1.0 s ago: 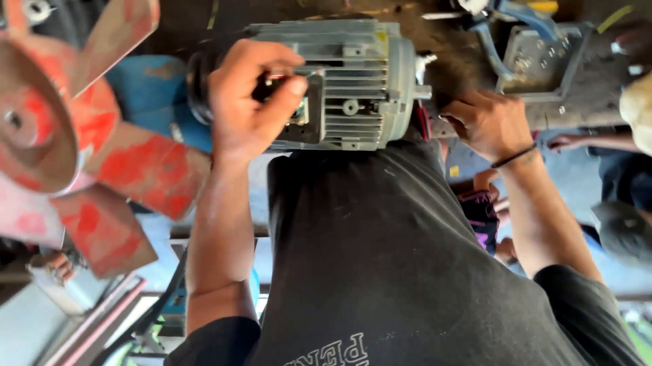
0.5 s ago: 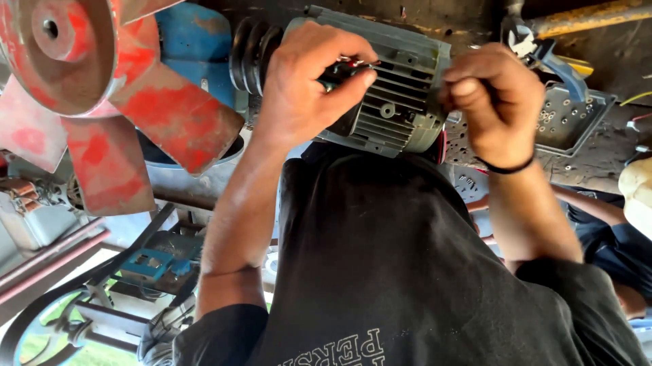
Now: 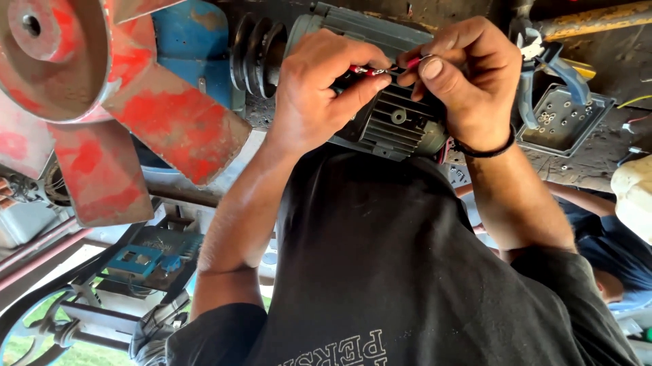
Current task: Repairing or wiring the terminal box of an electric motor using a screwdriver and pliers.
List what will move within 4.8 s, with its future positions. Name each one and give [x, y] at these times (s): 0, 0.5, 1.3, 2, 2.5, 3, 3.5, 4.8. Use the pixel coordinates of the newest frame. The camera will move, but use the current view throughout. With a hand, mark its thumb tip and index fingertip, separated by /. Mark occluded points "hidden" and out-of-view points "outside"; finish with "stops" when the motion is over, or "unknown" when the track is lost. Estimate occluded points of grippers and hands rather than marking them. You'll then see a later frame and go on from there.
red insulated ring terminal: [416, 62] [402, 62] [396, 67] hidden hidden [394, 74] hidden [388, 66]
left hand: [388, 74]/[383, 64] [386, 70]/[377, 64] [382, 70]/[378, 69] [373, 69]/[372, 73] [376, 72]/[366, 76] [375, 72]/[367, 76] [371, 73]/[366, 75] [386, 70]/[388, 48]
right hand: [425, 62]/[435, 55] [410, 65]/[424, 53] [404, 65]/[407, 55] [389, 74]/[412, 59] [393, 69]/[409, 63] [393, 72]/[417, 62] [393, 58]/[410, 65] [462, 137]/[468, 131]

